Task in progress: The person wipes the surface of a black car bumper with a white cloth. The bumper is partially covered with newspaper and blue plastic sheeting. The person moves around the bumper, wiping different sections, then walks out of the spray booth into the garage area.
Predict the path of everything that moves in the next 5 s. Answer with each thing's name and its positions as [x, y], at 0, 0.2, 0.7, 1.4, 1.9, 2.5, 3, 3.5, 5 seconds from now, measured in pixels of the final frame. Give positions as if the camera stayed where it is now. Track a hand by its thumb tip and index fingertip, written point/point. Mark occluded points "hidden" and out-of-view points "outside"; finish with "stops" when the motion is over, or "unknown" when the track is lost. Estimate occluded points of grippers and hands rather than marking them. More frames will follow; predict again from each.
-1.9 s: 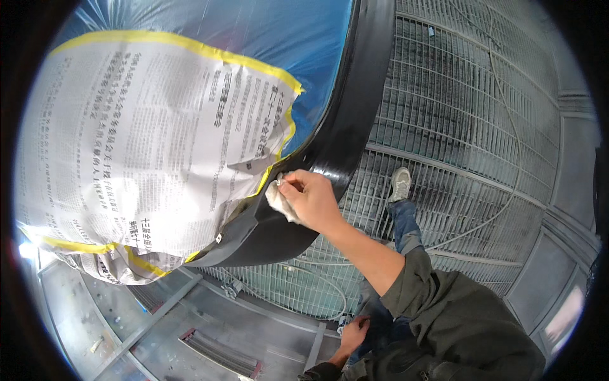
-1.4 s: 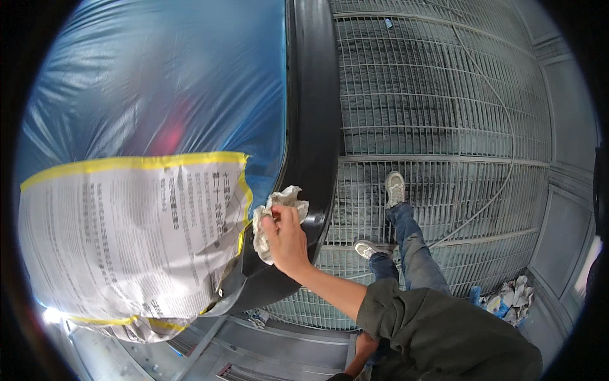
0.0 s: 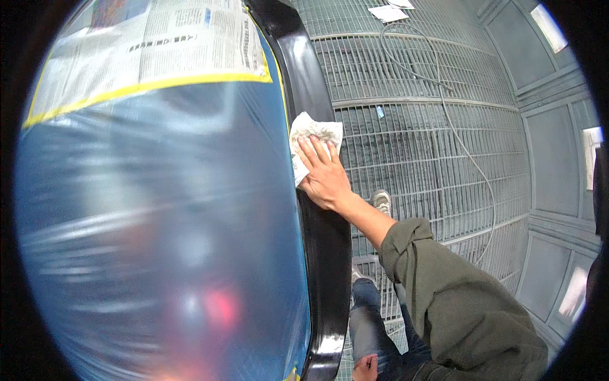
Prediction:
white cloth: [314, 141] [303, 94] [273, 47] [254, 14] outside [273, 29] [274, 37] [297, 85] [328, 188]
left hand: [373, 357]/[370, 354] [378, 345]/[374, 344] [406, 318]/[404, 315] [408, 302]/[406, 302] [416, 299]/[411, 297] [415, 302]/[410, 299] [411, 307]/[409, 305] [413, 308]/[410, 305] [388, 344]/[382, 346]
right hand: [302, 174]/[297, 148] [294, 118]/[289, 94] [274, 62]/[267, 48] [258, 20]/[253, 15] [247, 5]/outside [279, 29]/[276, 29] [273, 37]/[273, 32] [297, 113]/[288, 97] [324, 198]/[332, 177]

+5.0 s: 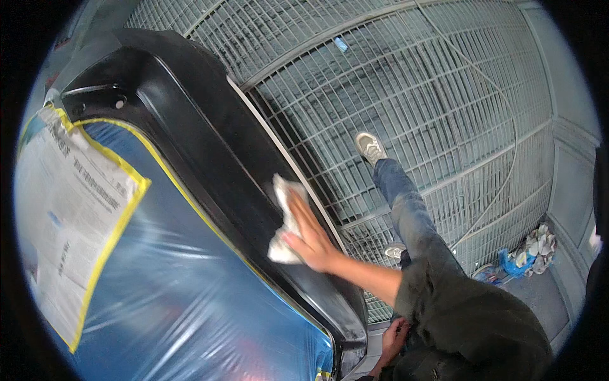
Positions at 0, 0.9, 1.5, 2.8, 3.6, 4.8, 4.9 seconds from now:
white cloth: [287, 219] [222, 86] [261, 124] [354, 268] [265, 142] [245, 29] [245, 26]
left hand: [407, 324]/[404, 322] [406, 316]/[409, 315] [417, 313]/[419, 312] [404, 326]/[402, 325] [410, 307]/[411, 306] [252, 54]/[235, 49] [248, 46]/[229, 37]
right hand: [285, 237]/[289, 198] [215, 74]/[215, 76] [254, 114]/[247, 118] [349, 263]/[345, 261] [261, 133]/[253, 138] [265, 7]/[246, 22] [263, 3]/[245, 19]

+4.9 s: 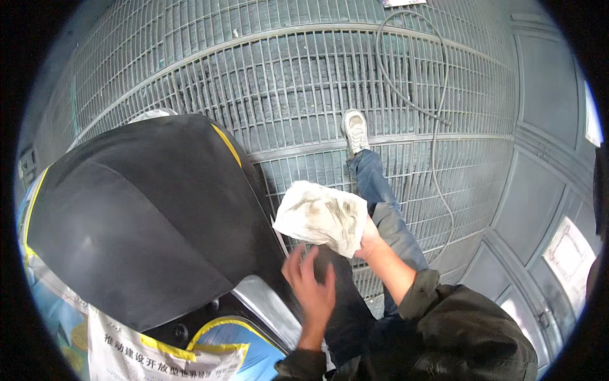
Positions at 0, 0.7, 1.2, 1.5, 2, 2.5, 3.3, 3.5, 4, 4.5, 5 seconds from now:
white cloth: [322, 217] [343, 177] [344, 138] [354, 132] [420, 86] [389, 135] [421, 120] [430, 133] [394, 144] [113, 182] [54, 204]
left hand: [328, 266]/[316, 249] [334, 188]/[344, 186] [369, 175]/[359, 174] [369, 145]/[344, 143] [316, 97]/[303, 94] [341, 134]/[375, 106] [426, 127]/[425, 128] [427, 139]/[424, 158] [333, 150]/[365, 148] [301, 300]/[318, 285] [323, 296]/[338, 287]
right hand: [346, 199]/[321, 198] [371, 161]/[365, 155] [363, 155]/[353, 161] [378, 136]/[363, 150] [488, 65]/[463, 67] [425, 111]/[418, 123] [426, 57]/[413, 33] [413, 87]/[403, 76] [394, 110]/[369, 114] [142, 217]/[108, 161] [53, 227]/[47, 188]

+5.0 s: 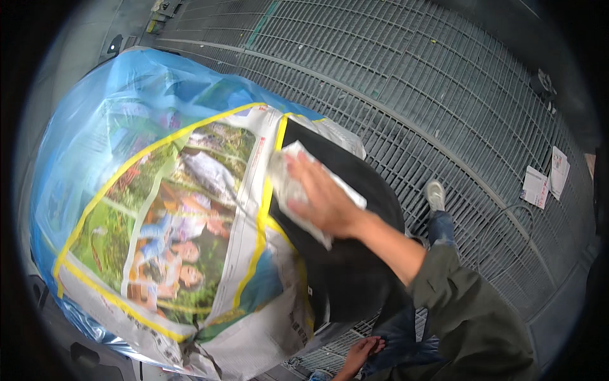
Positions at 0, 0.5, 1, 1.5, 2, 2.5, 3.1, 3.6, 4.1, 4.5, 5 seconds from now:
white cloth: [306, 190] [304, 149] [358, 175] [377, 191] [356, 176] [389, 216] [297, 145] [377, 184] [354, 219] [301, 137] [323, 235]
left hand: [372, 339]/[378, 339] [396, 336]/[402, 336] [405, 336]/[411, 338] [414, 342]/[421, 345] [396, 351]/[400, 351] [380, 358]/[385, 359] [398, 353]/[402, 354] [397, 355]/[401, 354] [405, 348]/[409, 347] [395, 356]/[401, 354] [366, 356]/[371, 353]
right hand: [292, 206]/[296, 159] [280, 157]/[284, 131] [349, 170]/[350, 162] [372, 193]/[366, 183] [353, 176]/[345, 166] [387, 219]/[388, 201] [288, 132]/[285, 122] [374, 187]/[372, 179] [337, 240]/[333, 201] [284, 124]/[293, 123] [302, 245]/[300, 208]

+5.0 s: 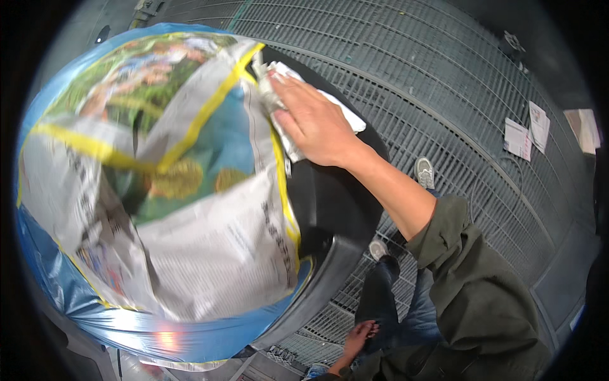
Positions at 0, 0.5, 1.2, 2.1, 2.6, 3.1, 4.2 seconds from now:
white cloth: [297, 107] [331, 216] [364, 227] [365, 220] [379, 135] [359, 218] [350, 222]
left hand: [367, 324]/[372, 321] [359, 344]/[364, 343] [354, 346]/[356, 346] [366, 346]/[365, 348] [372, 342]/[375, 341] [355, 349]/[356, 350] [361, 346]/[363, 348]
right hand: [274, 115]/[272, 81] [310, 237]/[301, 215] [349, 231]/[370, 207] [356, 228]/[370, 209] [379, 133]/[377, 126] [345, 227]/[361, 208] [349, 227]/[349, 218]

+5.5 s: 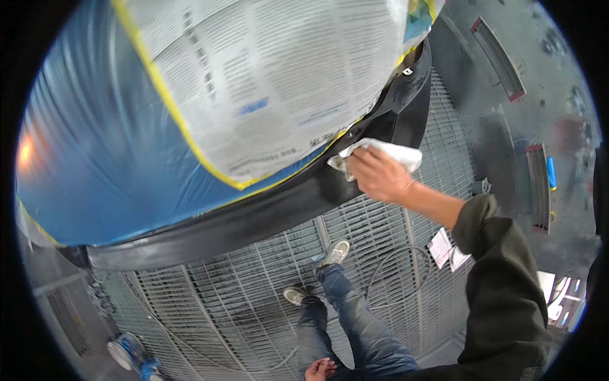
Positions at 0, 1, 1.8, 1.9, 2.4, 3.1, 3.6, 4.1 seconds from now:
white cloth: [376, 156] [332, 157] [370, 139] [364, 142] [353, 165] [201, 229] [120, 254] [102, 263]
left hand: [326, 358]/[330, 356] [374, 342]/[379, 339] [385, 331]/[388, 326] [384, 331]/[386, 326] [384, 334]/[387, 330] [373, 333]/[376, 328] [337, 333]/[339, 328] [324, 301]/[323, 295]
right hand: [362, 181]/[350, 165] [346, 170]/[328, 166] [386, 171]/[353, 153] [376, 179]/[342, 152] [385, 176]/[354, 166] [234, 242]/[203, 238] [143, 257]/[121, 256] [111, 254]/[106, 260]

